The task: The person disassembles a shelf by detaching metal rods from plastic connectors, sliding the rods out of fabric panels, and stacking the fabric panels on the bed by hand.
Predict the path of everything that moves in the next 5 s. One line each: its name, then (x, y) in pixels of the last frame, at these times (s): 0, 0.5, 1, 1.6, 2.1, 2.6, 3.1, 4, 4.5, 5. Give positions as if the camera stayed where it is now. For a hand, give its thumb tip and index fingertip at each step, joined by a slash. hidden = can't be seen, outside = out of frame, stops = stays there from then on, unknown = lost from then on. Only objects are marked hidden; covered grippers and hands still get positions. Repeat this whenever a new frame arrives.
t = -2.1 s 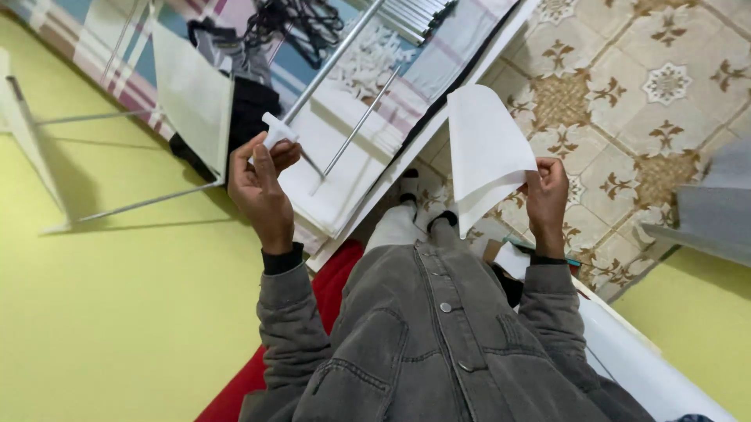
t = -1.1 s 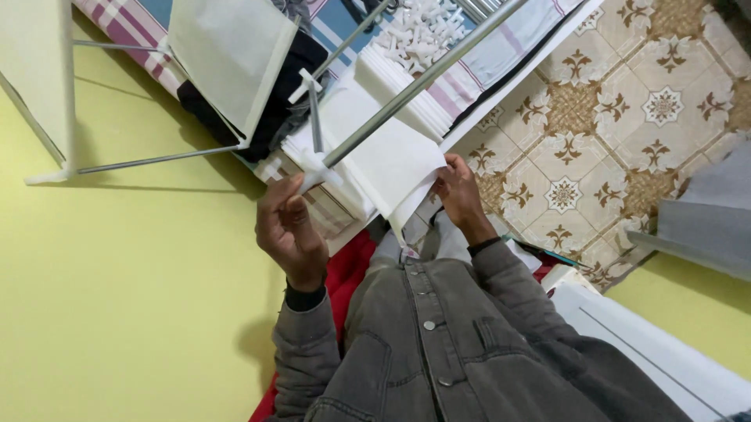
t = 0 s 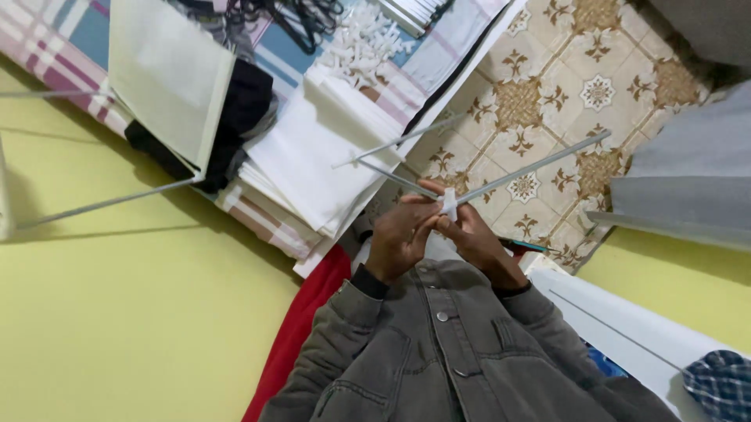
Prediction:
silver metal rod: (532, 168) (573, 143) (565, 115) (519, 109) (526, 103) (521, 101) (516, 100) (576, 78) (640, 72) (640, 44)
silver metal rod: (411, 136) (465, 143) (516, 126) (479, 85) (485, 79) (472, 87) (468, 89) (521, 47) (618, 52) (616, 51)
silver metal rod: (397, 179) (442, 180) (461, 180) (436, 164) (439, 155) (431, 158) (427, 159) (462, 139) (536, 144) hidden
white plastic connector: (448, 204) (468, 198) (457, 197) (431, 198) (432, 189) (431, 188) (429, 190) (459, 177) (521, 174) (539, 174)
white plastic connector: (351, 159) (407, 176) (460, 169) (436, 140) (441, 132) (429, 138) (424, 139) (464, 109) (549, 122) (561, 126)
left hand: (433, 218)/(437, 204) (432, 196)/(429, 172) (375, 159)/(377, 167) (374, 129)/(367, 144) (339, 122)/(347, 135) (340, 127)/(341, 140) (333, 116)/(344, 122) (444, 163)/(455, 176) (489, 150)/(492, 160) (574, 140)/(570, 157)
right hand: (440, 222)/(420, 184) (486, 176)/(460, 192) (460, 183)/(443, 186) (425, 188)/(415, 192) (427, 182)/(417, 182) (424, 181)/(416, 181) (423, 182)/(415, 184) (446, 172)/(439, 165) (504, 171)/(497, 161) (529, 169)/(521, 156)

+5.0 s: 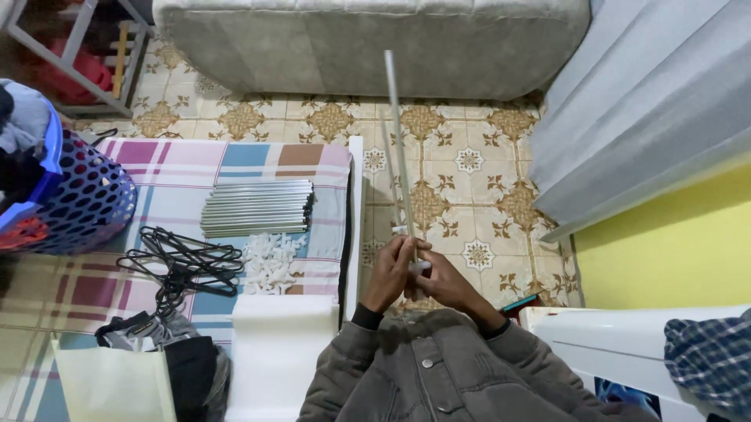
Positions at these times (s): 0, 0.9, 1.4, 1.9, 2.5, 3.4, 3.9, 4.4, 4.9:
silver metal rod: (400, 158) (380, 165) (329, 186) (327, 205) (455, 211) (402, 225) (389, 216) (370, 193) (287, 195)
silver metal rod: (391, 170) (407, 187) (445, 218) (415, 233) (394, 264) (381, 373) (325, 361) (329, 339) (291, 288)
silver metal rod: hidden hidden (461, 269) (445, 282) (426, 299) (396, 352) (345, 337) (293, 323) (242, 309)
white plastic connector: (418, 267) (433, 263) (418, 285) (437, 274) (460, 294) (436, 331) (402, 333) (339, 291) (230, 292)
white plastic connector: (400, 230) (459, 250) (491, 262) (440, 288) (377, 321) hidden hidden (280, 374) (262, 334)
left hand: (408, 237)/(423, 245) (416, 234)/(433, 242) (369, 241)/(382, 248) (364, 268)/(375, 277) (419, 291)/(424, 288) (410, 319)/(416, 325) (381, 314)/(396, 319) (304, 302)/(337, 294) (265, 301)/(266, 298)
right hand: (404, 271)/(399, 261) (424, 271)/(422, 249) (406, 293)/(409, 287) (427, 269)/(423, 271) (465, 276)/(450, 276) (461, 285)/(445, 289) (380, 311)/(363, 308) (362, 245)/(352, 250) (329, 247)/(334, 240)

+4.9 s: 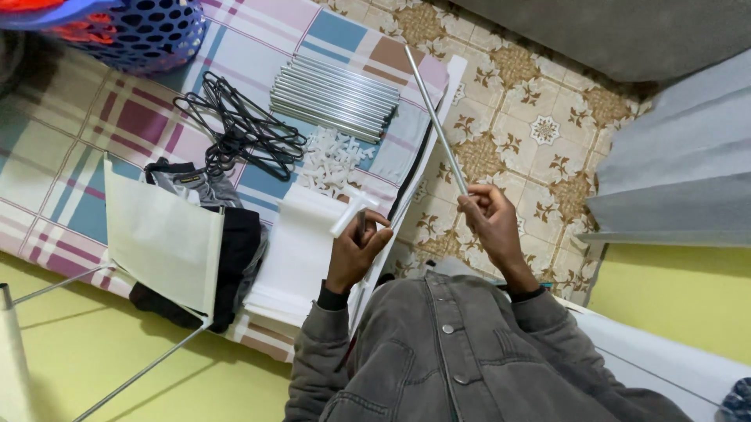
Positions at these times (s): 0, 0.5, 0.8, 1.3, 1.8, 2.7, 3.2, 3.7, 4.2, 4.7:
silver metal rod: (437, 123) (420, 76) (404, 57) (352, 105) (325, 115) hidden hidden hidden hidden hidden
silver metal rod: (413, 226) (393, 162) (360, 108) (306, 91) (330, 82) (342, 80) (407, 107) (503, 161) (563, 194) (570, 201)
silver metal rod: (361, 229) (326, 209) (305, 177) (308, 147) (322, 138) (326, 134) (337, 168) (389, 188) (413, 207) (441, 230)
white plastic connector: (353, 207) (264, 207) (227, 188) (252, 174) (269, 160) (268, 148) (253, 142) (348, 164) (380, 199) (417, 239)
white plastic connector: (373, 260) (368, 217) (367, 172) (360, 122) (365, 118) (377, 117) (424, 172) (430, 215) (471, 219) (466, 221)
left hand: (389, 231)/(386, 227) (316, 185)/(325, 202) (265, 159)/(293, 173) (272, 145)/(295, 150) (293, 133)/(311, 140) (297, 125)/(315, 134) (345, 136)/(338, 128) (420, 210)/(427, 218) (500, 228)/(496, 203) (483, 230)/(484, 221)
right hand: (464, 198)/(464, 190) (459, 125)/(454, 116) (448, 97)/(445, 98) (399, 130)/(395, 131) (368, 131)/(369, 135) (376, 146)/(371, 152) (414, 152)/(400, 158) (470, 184)/(459, 193) (510, 203)/(485, 209) (547, 206)/(533, 200)

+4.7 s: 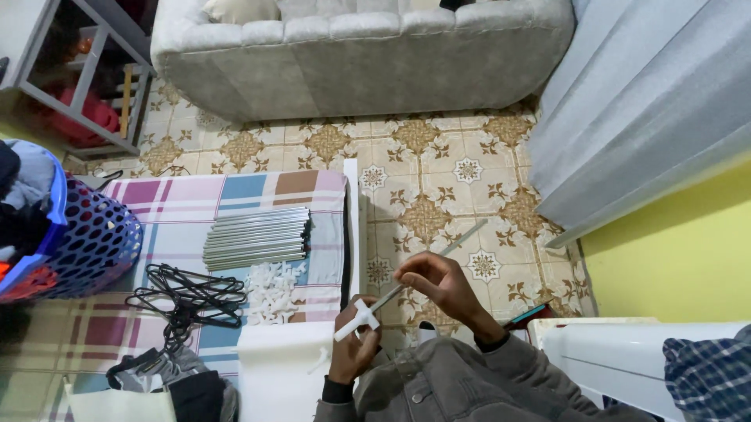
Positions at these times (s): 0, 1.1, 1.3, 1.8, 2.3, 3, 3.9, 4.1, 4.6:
silver metal rod: (432, 261) (452, 327) (458, 321) (481, 293) (391, 300) (380, 248) (300, 243) (285, 247) (272, 257)
silver metal rod: (340, 338) hidden hidden hidden (318, 343) (296, 346) (240, 321) (239, 294) (245, 293)
white plastic connector: (320, 358) hidden hidden hidden (294, 344) (258, 346) (210, 328) (212, 295) (216, 297)
white plastic connector: (360, 318) (348, 327) (356, 330) (323, 336) (335, 343) (327, 354) (264, 328) (266, 309) (276, 299)
left hand: (378, 319)/(378, 309) (364, 307)/(369, 313) (373, 308)/(378, 314) (340, 311)/(352, 311) (356, 317)/(361, 316) (348, 325)/(353, 323) (275, 297)/(278, 293) (275, 282)/(278, 279) (287, 276)/(286, 272)
right hand: (406, 279)/(400, 276) (378, 333)/(387, 333) (386, 335)/(398, 333) (415, 303)/(428, 302) (410, 286)/(411, 278) (418, 264)/(413, 251) (357, 239)/(354, 241) (330, 236)/(327, 240) (320, 244)/(317, 246)

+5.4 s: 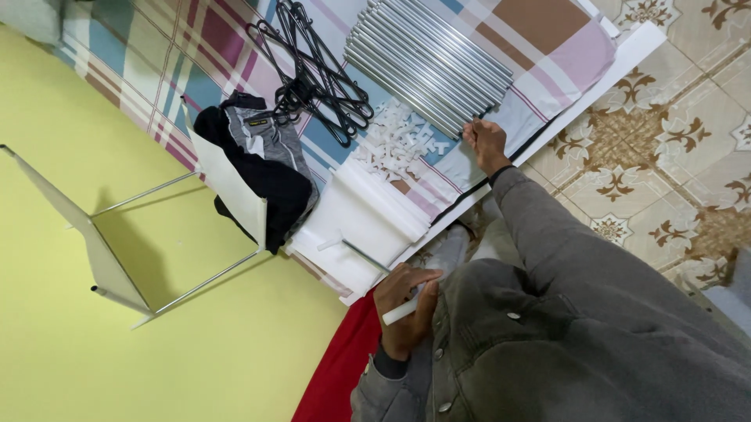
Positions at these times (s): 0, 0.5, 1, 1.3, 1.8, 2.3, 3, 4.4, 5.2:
silver metal rod: (371, 260) (377, 264) (371, 336) (376, 297) (347, 307) (405, 275) (437, 267) (353, 248) (414, 275)
white plastic connector: (334, 240) (341, 245) (394, 314) (482, 270) (447, 356) (462, 360) (472, 370) (440, 233) hidden
white plastic connector: (402, 308) (409, 313) (318, 370) (267, 335) (252, 284) (339, 199) (407, 220) (343, 165) (470, 218)
left hand: (435, 279)/(436, 273) (438, 285)/(441, 279) (339, 351)/(361, 349) (249, 316)/(266, 325) (275, 288)/(305, 273) (436, 342)/(457, 349) (454, 287)/(468, 300) (346, 312)/(368, 303) (366, 318)/(372, 319)
right hand: (474, 112)/(468, 118) (482, 128)/(475, 134) (477, 233)/(469, 231) (508, 275)/(497, 256) (451, 361)/(447, 347) (452, 371)/(453, 340) (444, 395)/(473, 346) (443, 220)/(442, 225) (486, 213)/(456, 215)

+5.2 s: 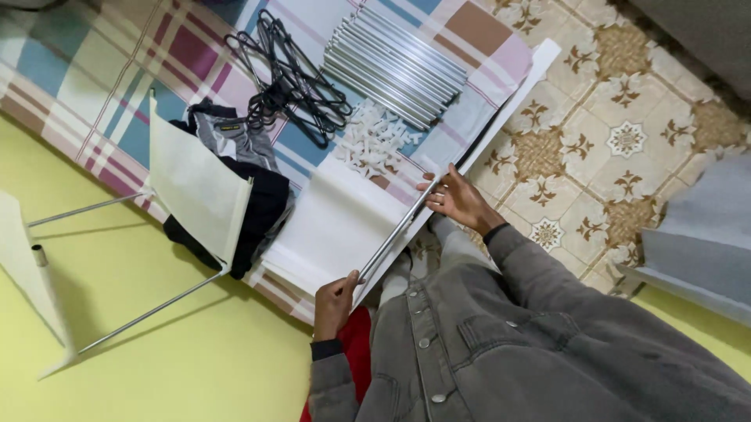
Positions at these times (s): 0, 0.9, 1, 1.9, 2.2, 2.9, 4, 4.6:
silver metal rod: (397, 230) (362, 231) (360, 233) (283, 168) (316, 179) (341, 188) (373, 118) (400, 80)
white plastic connector: (439, 176) (441, 260) (437, 268) (428, 271) (448, 239) hidden hidden hidden
left hand: (355, 272)/(360, 282) (356, 214)/(371, 212) (354, 217)/(370, 214) (344, 211)/(358, 225) (331, 238)/(338, 256) (365, 242)/(374, 256) (414, 174)/(415, 169) (380, 208)/(386, 211)
right hand: (452, 167)/(426, 178) (449, 267)/(431, 249) (444, 277)/(426, 251) (405, 280)/(395, 275) (431, 241)/(429, 237) (393, 151)/(391, 155) (421, 201)/(418, 199) (446, 124)/(445, 127)

